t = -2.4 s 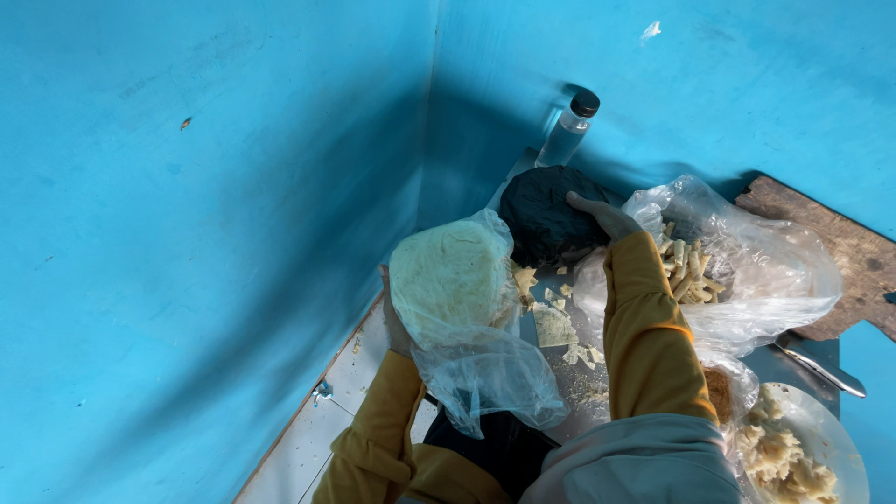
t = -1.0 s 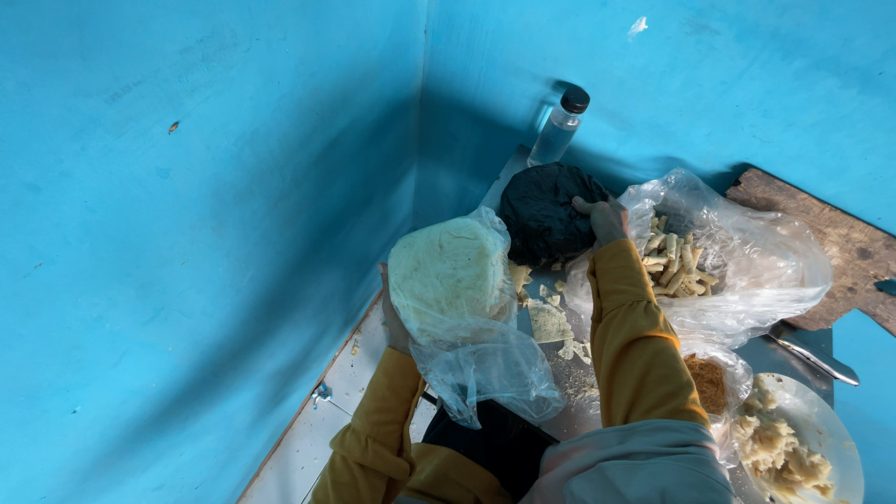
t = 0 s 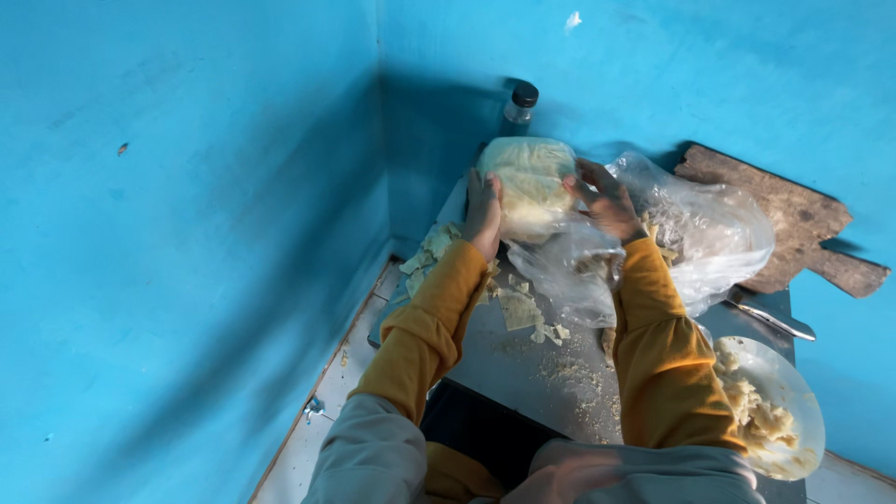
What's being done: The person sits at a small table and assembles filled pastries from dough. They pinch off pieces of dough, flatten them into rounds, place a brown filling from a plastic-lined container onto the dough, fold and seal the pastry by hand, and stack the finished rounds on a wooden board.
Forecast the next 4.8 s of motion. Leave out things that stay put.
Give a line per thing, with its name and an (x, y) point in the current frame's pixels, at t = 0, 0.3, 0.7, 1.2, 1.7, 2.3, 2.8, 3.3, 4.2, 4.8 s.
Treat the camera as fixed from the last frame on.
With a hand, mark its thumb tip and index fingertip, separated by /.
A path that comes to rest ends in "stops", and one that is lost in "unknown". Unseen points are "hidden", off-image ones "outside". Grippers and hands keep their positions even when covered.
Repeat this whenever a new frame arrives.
clear plastic bag of pastry wrappers: (529, 193) (491, 199) (460, 260) (548, 228) (561, 226) (568, 219) (568, 211) (591, 318) outside outside
left hand: (487, 144)/(473, 143) (527, 250)/(472, 177) (448, 269)/(450, 268) (529, 246)/(531, 224) (530, 230)/(507, 178) (535, 238)/(528, 177) (532, 196)/(516, 181) (505, 302)/(567, 264) outside outside/(560, 490)
right hand: (540, 151)/(549, 129) (598, 220)/(600, 216) (474, 291)/(454, 275) (514, 270)/(530, 212) (566, 241)/(580, 237) (547, 226)/(567, 179) (567, 217)/(583, 200) (626, 386)/(620, 323) outside outside

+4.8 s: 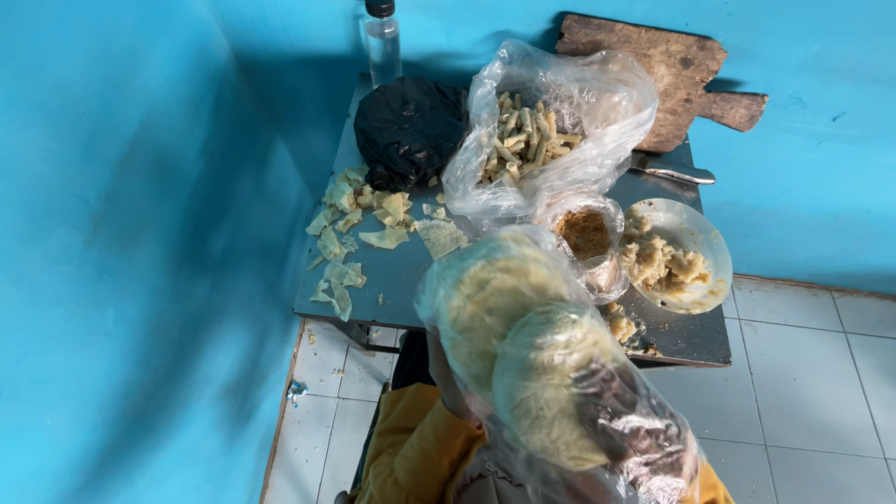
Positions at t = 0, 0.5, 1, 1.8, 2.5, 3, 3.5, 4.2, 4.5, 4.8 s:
clear plastic bag of pastry wrappers: (497, 311) (447, 194) (431, 68) (457, 68) (435, 48) (435, 51) (453, 31) (396, 107) stops
stack of round pastry wrappers: (557, 385) (628, 409) (594, 388) (509, 296) (468, 318) (488, 319) (494, 313) (486, 342) (457, 342) (441, 352)
left hand: (448, 314)/(498, 293) (373, 199)/(407, 168) (417, 49)/(349, 48) (461, 275)/(491, 269) (424, 306)/(450, 291) (455, 304)/(483, 289) (464, 299)/(494, 287) (448, 320)/(476, 308) (410, 324)/(434, 315) (394, 339)/(417, 330)
right hand: (602, 424)/(617, 372) (660, 420)/(679, 386) (636, 401)/(630, 373) (573, 312)/(540, 260) (433, 101)/(438, 11) (441, 84)/(450, 10) (439, 35)/outside (527, 72)/(518, 41) (664, 64)/(716, 16) (667, 68)/(701, 41)

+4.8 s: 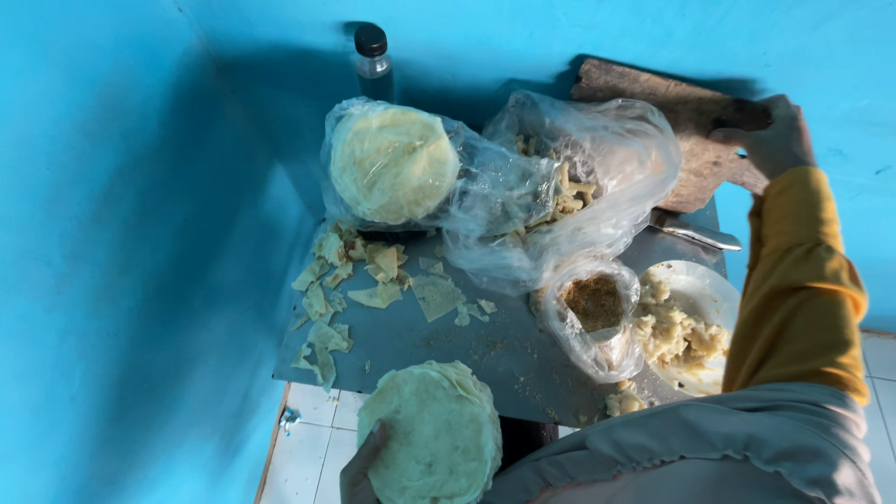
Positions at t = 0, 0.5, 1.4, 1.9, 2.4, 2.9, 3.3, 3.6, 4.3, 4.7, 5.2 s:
stack of round pastry wrappers: (430, 434) (326, 443) outside (333, 413) (280, 377) (312, 399) (431, 404) (458, 399) (368, 407) (266, 393) (350, 364)
wooden cutting board: (682, 133) (827, 162) (414, 377) (431, 378) (417, 371) (416, 374) (360, 407) (360, 407) (360, 407) (381, 407) (470, 439)
left hand: (378, 421)/(405, 403) (257, 472)/(291, 423) outside/(267, 474) (263, 424)/(299, 378) (214, 398)/(248, 347) (247, 417)/(276, 374) (368, 391)/(411, 364) (435, 440)/(445, 382) (326, 441)/(331, 405) (214, 423)/(225, 382) (291, 384)/(319, 351)
right hand: (693, 129)/(733, 101) (876, 221)/outside (489, 348)/(499, 311) (488, 440)/(472, 380) (412, 452)/(413, 389) (434, 444)/(442, 395) (475, 460)/(468, 439) (469, 443)/(465, 433) (515, 451)/(513, 408) (507, 413)/(486, 362) outside/(548, 472)

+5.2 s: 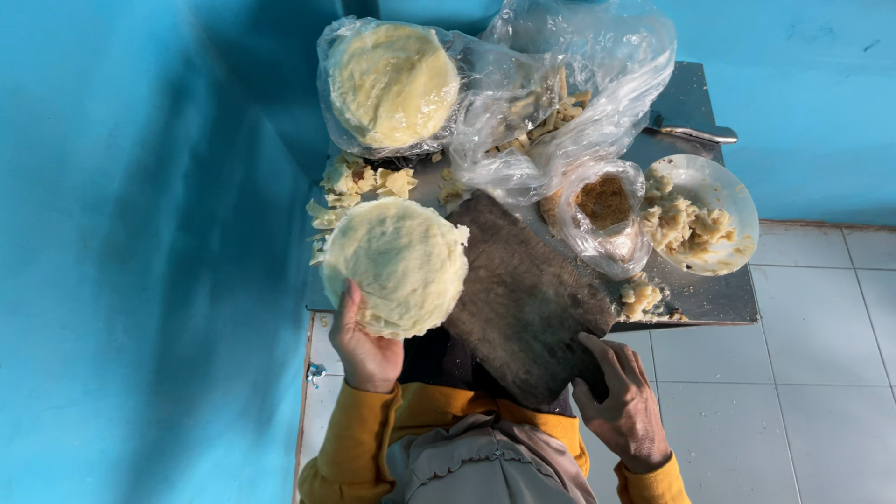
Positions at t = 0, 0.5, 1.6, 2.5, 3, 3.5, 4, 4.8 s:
stack of round pastry wrappers: (395, 267) (463, 306) (534, 296) (533, 305) (540, 303) stops
wooden cutting board: (521, 297) (513, 263) (493, 246) stops
left hand: (346, 286)/(363, 261) (422, 324)/(438, 297) (495, 314)/(519, 292) (488, 312)/(509, 299) (509, 323)/(525, 306) (522, 324)/(528, 303) (522, 327)/(526, 304) (536, 335)/(521, 309)
right hand: (578, 386)/(584, 335) (580, 349)/(586, 312) (531, 334)/(528, 322) (530, 347)/(528, 336) (545, 330)/(547, 321) (553, 329)/(551, 319) stops

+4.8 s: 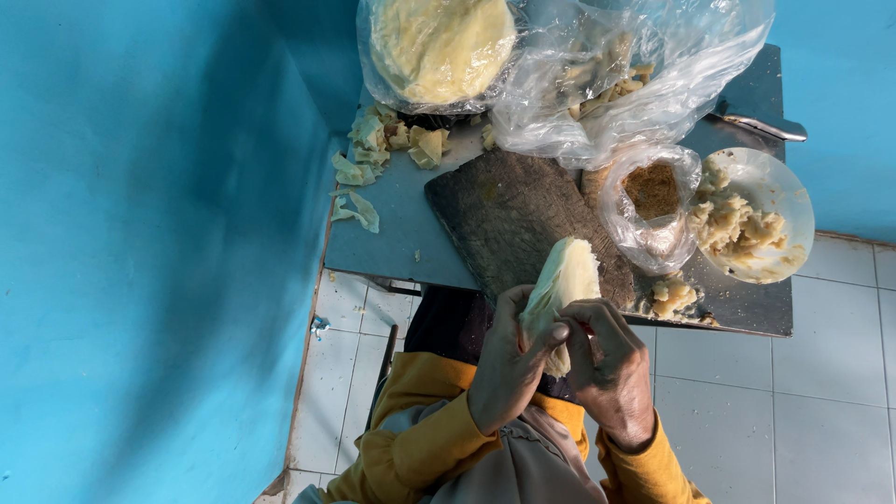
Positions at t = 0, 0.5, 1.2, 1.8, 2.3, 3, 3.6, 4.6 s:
stack of round pastry wrappers: (563, 298) (561, 300) (557, 301) (558, 299) (557, 301) (551, 306) (550, 310) (523, 324)
single thin round pastry wrapper: hidden hidden hidden hidden hidden (585, 290) (588, 293) (605, 314)
left hand: (556, 329)/(540, 297) (552, 326)/(539, 296) (544, 321)/(533, 294) (553, 324)/(540, 293) (547, 320)/(536, 297) (549, 292)/(540, 273) (551, 301)/(535, 287) (502, 319)/(515, 304)
right hand: (573, 327)/(569, 317) (558, 319)/(572, 313) (581, 301)/(575, 288) (581, 288)/(588, 279) (589, 288)/(576, 280) (582, 286)/(574, 276) (586, 289)/(593, 271) (605, 310)/(604, 296)

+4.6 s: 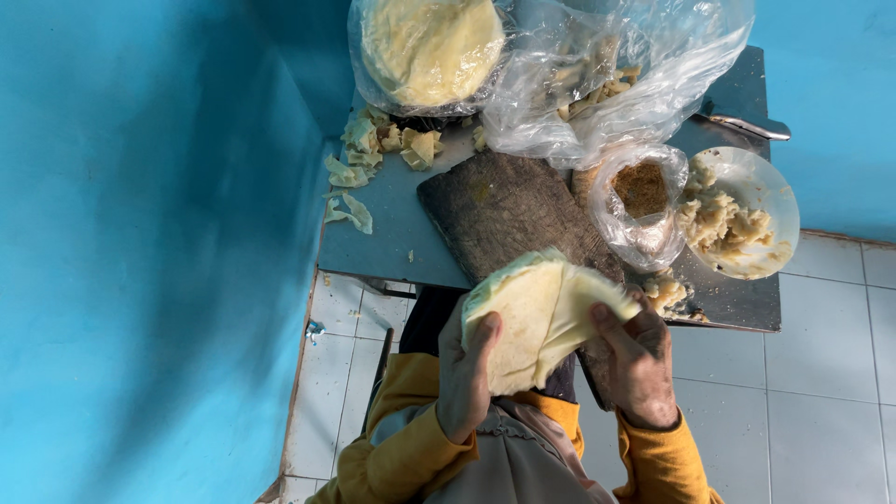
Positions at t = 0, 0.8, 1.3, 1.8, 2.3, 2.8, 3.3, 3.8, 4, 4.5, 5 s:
stack of round pastry wrappers: (515, 322) (370, 275) (385, 273) (400, 268) (438, 266) (522, 293) (539, 293) (537, 291) (538, 310) (524, 316) (406, 205)
single thin round pastry wrapper: (588, 305) (636, 272) (515, 247) (518, 232) (523, 226) stops
single thin round pastry wrapper: hidden hidden hidden hidden hidden hidden (541, 278) (541, 271) (556, 289) (567, 293) (632, 290)
left hand: (494, 317)/(507, 302) (326, 321)/(321, 278) (331, 311)/(340, 268) (346, 305)/(355, 268) (388, 290)/(398, 252) (467, 283)/(492, 258) (522, 326)/(508, 249) (536, 335)/(498, 244) (524, 327)/(501, 254) (513, 309)/(503, 256) (380, 201)/(365, 183)
right hand: (595, 307)/(594, 294) (642, 268)/(637, 256) (555, 235)/(554, 225) (538, 300)/(538, 285) (530, 311)/(524, 298) (532, 345)/(532, 331) (554, 321)/(553, 313) (557, 325)/(554, 314) (585, 284)/(578, 280) (580, 288)/(580, 280) (693, 267)/(667, 253)

